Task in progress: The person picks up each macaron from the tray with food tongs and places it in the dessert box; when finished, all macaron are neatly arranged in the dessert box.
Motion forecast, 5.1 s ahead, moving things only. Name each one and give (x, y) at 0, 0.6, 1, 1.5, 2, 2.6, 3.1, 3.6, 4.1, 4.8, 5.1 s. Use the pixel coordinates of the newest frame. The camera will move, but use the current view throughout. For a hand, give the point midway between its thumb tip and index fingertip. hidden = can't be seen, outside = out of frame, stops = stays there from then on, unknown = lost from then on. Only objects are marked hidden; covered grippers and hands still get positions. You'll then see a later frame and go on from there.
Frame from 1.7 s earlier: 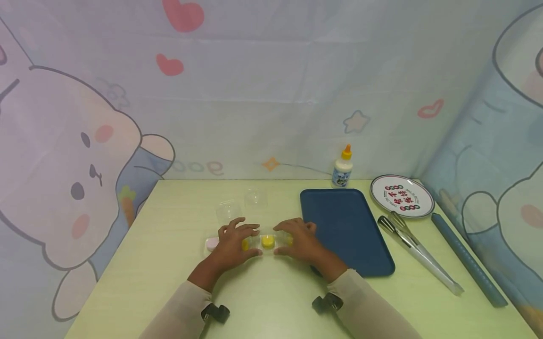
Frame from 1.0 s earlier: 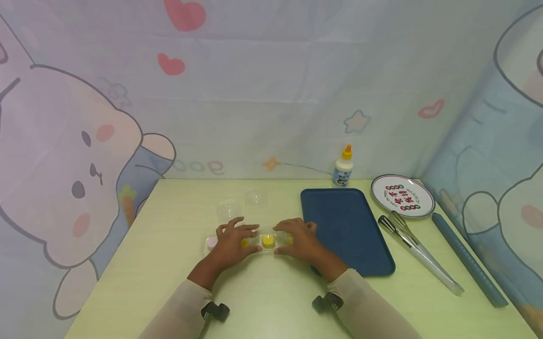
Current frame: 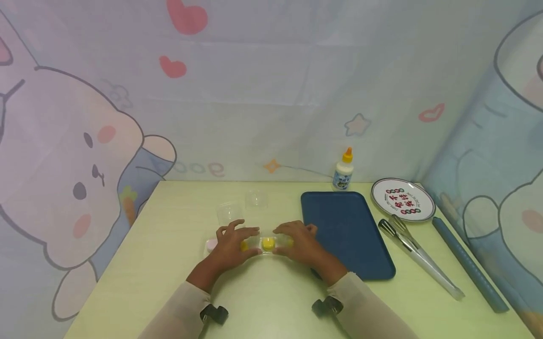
clear plastic dome lid: (231, 213) (231, 213) (231, 213) (230, 213) (230, 214) (228, 214) (235, 217) (246, 219) (246, 220) (246, 224) (246, 225)
left hand: (259, 237) (245, 221) (232, 212) (229, 209) (228, 210) (226, 209) (234, 210) (242, 215) (240, 215) (237, 217) (237, 219)
right hand: (272, 236) (271, 229) (268, 226) (267, 226) (267, 227) (265, 226) (258, 218) (257, 211) (255, 212) (256, 214) (255, 218)

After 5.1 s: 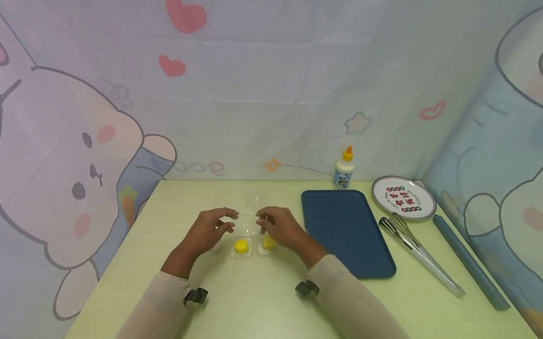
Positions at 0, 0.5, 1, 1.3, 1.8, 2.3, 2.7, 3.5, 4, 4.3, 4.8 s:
clear plastic dome lid: (246, 224) (243, 227) (242, 230) (241, 233) (241, 240) stops
left hand: (237, 218) (236, 223) (234, 228) (234, 229) (234, 235) (234, 237) (235, 238) stops
right hand: (255, 217) (254, 222) (250, 228) (248, 230) (246, 235) stops

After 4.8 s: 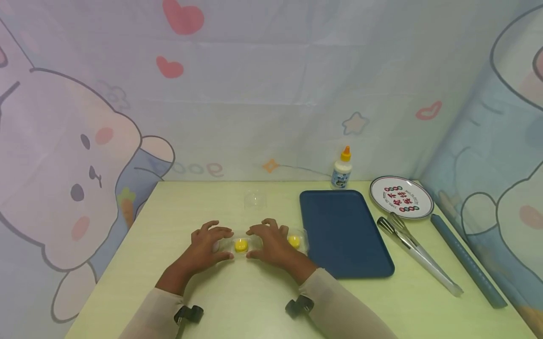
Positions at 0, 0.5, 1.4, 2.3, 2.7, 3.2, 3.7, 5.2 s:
left hand: (235, 241) (233, 238) (235, 220) (243, 207) (246, 207) (247, 208) (247, 209) (242, 204)
right hand: (246, 239) (246, 239) (252, 221) (259, 207) (259, 207) (259, 207) (260, 207) (261, 200)

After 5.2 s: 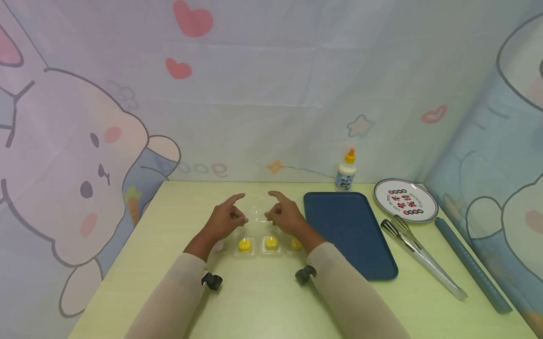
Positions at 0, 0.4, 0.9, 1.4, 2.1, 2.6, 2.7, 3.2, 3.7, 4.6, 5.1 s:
clear plastic dome lid: (257, 211) (254, 215) (251, 219) (247, 219) (238, 225) (226, 231) (223, 233) (217, 240) stops
left hand: (246, 204) (244, 206) (240, 203) (241, 208) (232, 220) (222, 227) (219, 228) (213, 234) (213, 237) stops
right hand: (265, 200) (263, 203) (259, 205) (254, 210) (246, 221) (235, 228) (232, 229) (225, 235) (224, 238) (224, 241) (229, 238)

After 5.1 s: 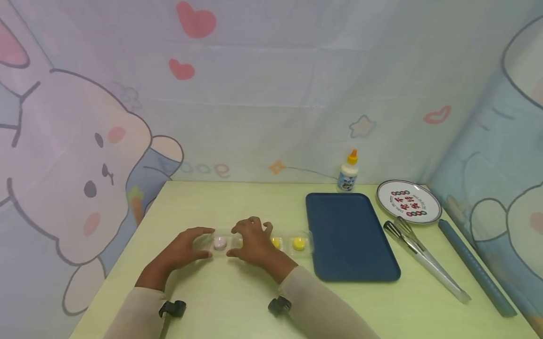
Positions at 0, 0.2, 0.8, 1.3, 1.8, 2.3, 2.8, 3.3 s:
left hand: (216, 238) (216, 238) (215, 230) (222, 227) (224, 228) (222, 231) (221, 232) unknown
right hand: (230, 238) (238, 234) (272, 222) (303, 224) (333, 234) (342, 237) (342, 239) unknown

